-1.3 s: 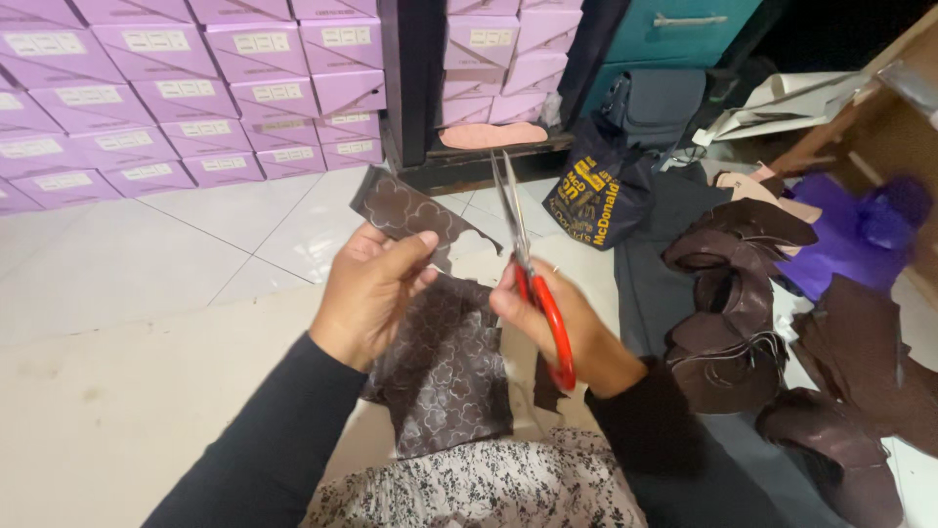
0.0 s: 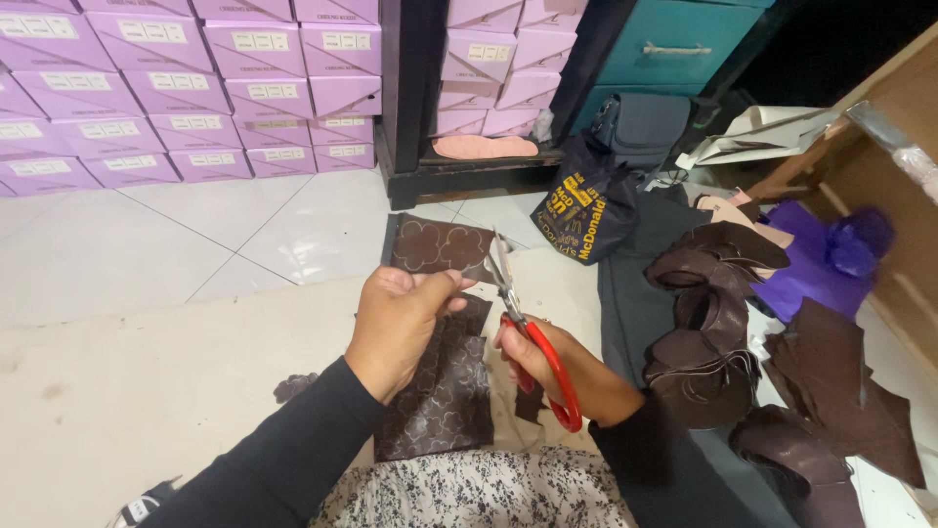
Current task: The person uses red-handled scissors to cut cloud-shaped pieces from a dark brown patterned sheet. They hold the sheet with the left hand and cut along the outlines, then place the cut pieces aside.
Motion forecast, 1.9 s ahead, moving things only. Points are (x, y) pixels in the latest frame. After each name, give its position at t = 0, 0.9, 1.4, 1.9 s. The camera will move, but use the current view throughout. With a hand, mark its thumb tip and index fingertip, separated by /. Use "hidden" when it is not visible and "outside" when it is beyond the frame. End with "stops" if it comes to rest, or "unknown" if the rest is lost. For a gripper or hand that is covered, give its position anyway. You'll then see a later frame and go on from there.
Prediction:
dark brown sheet with cloud outlines: (440, 249) (453, 274) stops
left hand: (452, 274)/(463, 280) (477, 293)/(484, 292) (483, 292)/(489, 302) (482, 288)/(489, 301)
right hand: (509, 334)/(502, 353) (490, 365)/(490, 353) (498, 358)/(498, 355) (500, 343)/(499, 355)

